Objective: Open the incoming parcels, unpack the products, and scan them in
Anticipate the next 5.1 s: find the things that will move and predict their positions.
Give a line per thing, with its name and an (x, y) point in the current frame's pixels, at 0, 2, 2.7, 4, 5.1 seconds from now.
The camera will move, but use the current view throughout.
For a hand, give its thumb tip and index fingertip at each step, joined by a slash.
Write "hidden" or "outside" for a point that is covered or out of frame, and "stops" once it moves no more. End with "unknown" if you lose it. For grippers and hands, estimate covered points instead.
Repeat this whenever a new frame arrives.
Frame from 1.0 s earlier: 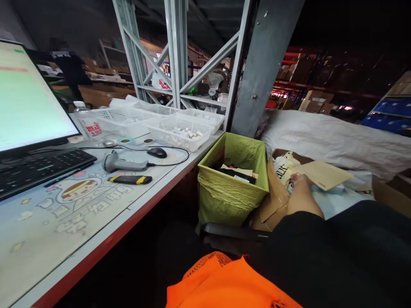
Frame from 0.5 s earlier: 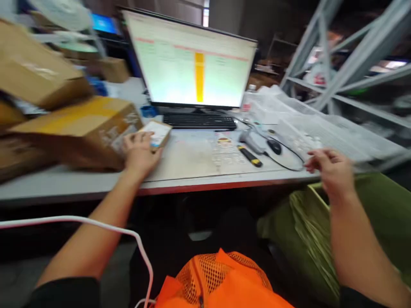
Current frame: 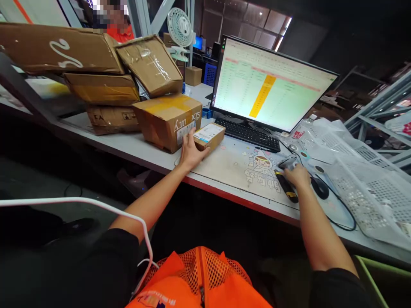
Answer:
small cardboard parcel with yellow tape: (209, 137) (239, 167) (236, 164) (228, 158) (229, 159)
grey barcode scanner: (289, 163) (288, 168) (294, 173) stops
black and yellow utility knife: (286, 187) (286, 187) hidden (281, 179) (230, 168)
left hand: (208, 150)/(196, 130) (225, 178)/(224, 152) (223, 173)/(219, 149) (218, 143)/(212, 153) (215, 150)/(213, 147)
right hand: (284, 169)/(295, 165) (286, 174)/(293, 166) (266, 148)/(263, 145) (280, 184)/(283, 175) (228, 172)/(225, 163)

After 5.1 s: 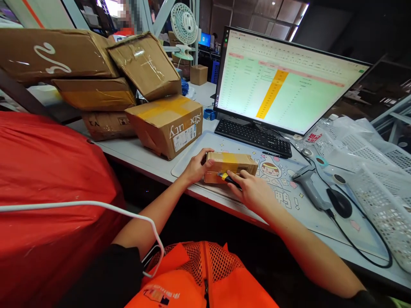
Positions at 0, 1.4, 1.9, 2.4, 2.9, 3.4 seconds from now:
small cardboard parcel with yellow tape: (231, 168) (229, 162) (228, 164) (221, 156) (224, 168) (225, 170)
black and yellow utility knife: (231, 180) (268, 173) (268, 179) (273, 183) (265, 183) (265, 181)
left hand: (215, 159)/(214, 153) (218, 170)/(215, 149) (219, 171)/(215, 152) (220, 180)/(200, 150) (217, 168)/(205, 139) (218, 182)/(209, 149)
right hand: (229, 184)/(227, 172) (260, 160)/(255, 160) (260, 167)/(254, 166) (269, 168)/(263, 165) (256, 175)/(252, 169) (257, 174)/(253, 166)

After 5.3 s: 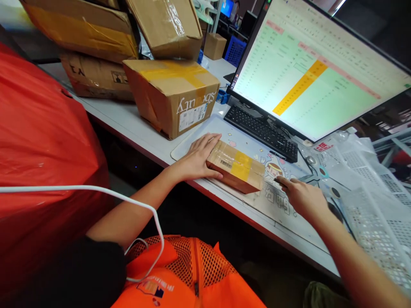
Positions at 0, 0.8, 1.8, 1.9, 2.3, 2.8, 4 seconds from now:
small cardboard parcel with yellow tape: (236, 168) (239, 165) (232, 172) (237, 172) (236, 174) (232, 172) (271, 175)
clear bubble wrap bag: hidden (240, 173) (240, 173) (240, 173) (237, 179) (264, 143) (316, 107)
left hand: (223, 177)/(224, 136) (239, 179)/(237, 177) (248, 181)/(246, 178) (237, 181)/(246, 170) (231, 178)/(230, 175) (255, 134)/(248, 137) (281, 101)/(264, 104)
right hand: (287, 187)/(278, 179) (254, 151)/(252, 159) (253, 151)/(262, 163) (254, 151)/(261, 163) (255, 151)/(261, 163) (262, 150)/(265, 163) (309, 141)/(300, 144)

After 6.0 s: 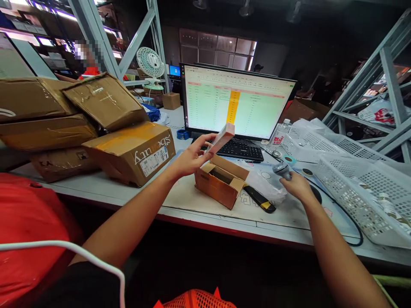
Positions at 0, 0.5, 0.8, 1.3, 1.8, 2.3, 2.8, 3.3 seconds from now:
grey barcode scanner: (283, 171) hidden hidden hidden (266, 188) hidden hidden (275, 176)
slim pink and white product box: (220, 140) (227, 149) (226, 156) (229, 157) (220, 150) (217, 147) (217, 149) (184, 144)
left hand: (215, 153)/(218, 136) (215, 158)/(222, 146) (216, 161)/(221, 150) (218, 159)/(217, 153) (207, 139)/(208, 149) (199, 142)/(207, 151) (201, 144)/(209, 153) (187, 149)/(179, 150)
right hand: (281, 178)/(284, 179) (293, 185)/(292, 175) (287, 186)/(285, 174) (283, 189)/(280, 176) (281, 187)/(279, 176) (277, 183)/(279, 174) (268, 181)/(274, 173) (276, 184)/(280, 173)

